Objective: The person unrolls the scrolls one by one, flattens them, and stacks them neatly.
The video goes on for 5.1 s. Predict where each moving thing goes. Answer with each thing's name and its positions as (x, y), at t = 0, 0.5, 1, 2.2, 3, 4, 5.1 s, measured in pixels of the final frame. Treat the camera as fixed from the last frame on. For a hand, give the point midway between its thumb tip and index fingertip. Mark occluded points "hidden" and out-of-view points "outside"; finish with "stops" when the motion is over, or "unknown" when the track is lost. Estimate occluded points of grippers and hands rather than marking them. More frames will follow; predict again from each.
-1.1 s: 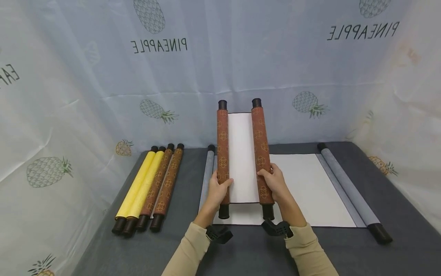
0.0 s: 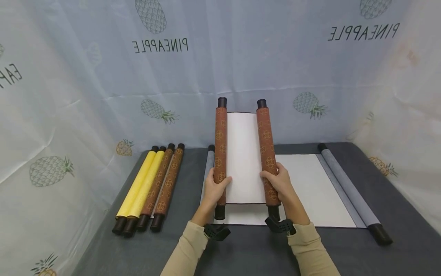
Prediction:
left hand: (224, 173) (220, 171) (217, 170) (214, 168) (212, 171) (207, 167) (205, 169)
right hand: (265, 170) (268, 168) (273, 165) (277, 168) (277, 167) (279, 167) (286, 168)

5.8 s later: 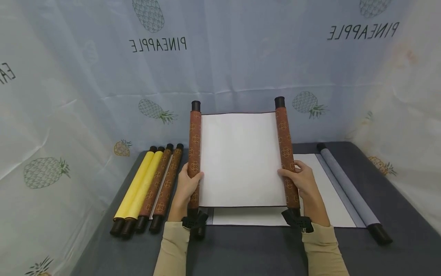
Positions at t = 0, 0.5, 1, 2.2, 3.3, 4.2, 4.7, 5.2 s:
brown patterned scroll: (240, 159) (241, 162) (244, 161) (245, 161) (245, 163) (249, 163) stops
left hand: (196, 169) (199, 169) (197, 169) (189, 163) (188, 168) (184, 163) (182, 167) (184, 168)
right hand: (285, 167) (287, 166) (294, 167) (301, 166) (304, 167) (315, 164) (320, 167) (322, 165)

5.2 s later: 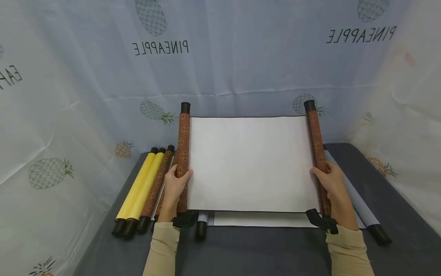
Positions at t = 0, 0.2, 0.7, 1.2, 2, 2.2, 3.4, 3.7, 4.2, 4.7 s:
brown patterned scroll: (251, 164) (252, 165) (251, 164) (249, 166) (250, 167) (249, 167) (250, 168) (254, 168) (259, 169) (263, 178)
left hand: (185, 168) (186, 168) (181, 166) (180, 167) (179, 168) (179, 168) (177, 165) (176, 166) (178, 167) (186, 174)
right hand: (321, 166) (324, 165) (330, 163) (327, 167) (331, 167) (333, 168) (338, 166) (342, 166) (347, 166) (347, 173)

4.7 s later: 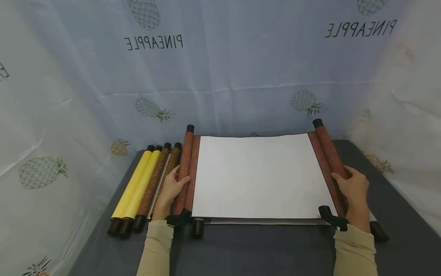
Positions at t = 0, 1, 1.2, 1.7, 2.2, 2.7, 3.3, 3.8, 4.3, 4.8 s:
brown patterned scroll: (260, 176) (255, 185) stops
left hand: (182, 172) (184, 180) (185, 180) (185, 181) (186, 181) (187, 181) (165, 181) (145, 190) (145, 194) (147, 195)
right hand: (344, 170) (335, 180) (335, 181) (335, 181) (334, 181) (331, 177) (252, 182) (186, 208) (158, 217) (153, 218)

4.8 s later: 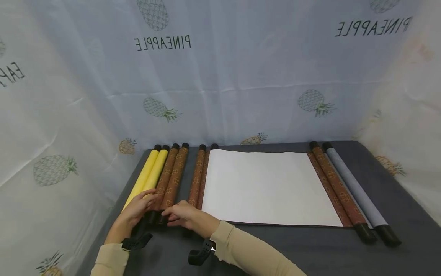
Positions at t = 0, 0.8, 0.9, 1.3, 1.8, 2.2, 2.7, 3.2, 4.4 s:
brown patterned scroll: (169, 182) (176, 181) (177, 180) (182, 169) (191, 160) (203, 153) (225, 148) (243, 151) (247, 150)
left hand: (155, 193) (171, 194) (176, 193) (185, 186) (194, 177) (206, 171) (229, 166) (246, 170) (248, 172)
right hand: (160, 217) (175, 211) (177, 211) (187, 207) (198, 200) (210, 193) (238, 174) (251, 168) (256, 167)

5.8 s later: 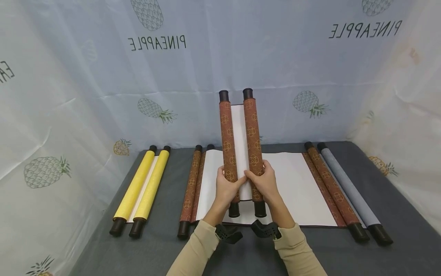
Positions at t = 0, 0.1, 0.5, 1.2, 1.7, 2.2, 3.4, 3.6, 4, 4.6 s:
left hand: (239, 171) (239, 171) (237, 169) (234, 171) (231, 169) (232, 167) (223, 165) stops
right hand: (250, 167) (252, 168) (254, 166) (260, 164) (261, 165) (261, 166) (269, 161) (268, 162) (267, 164) (272, 165)

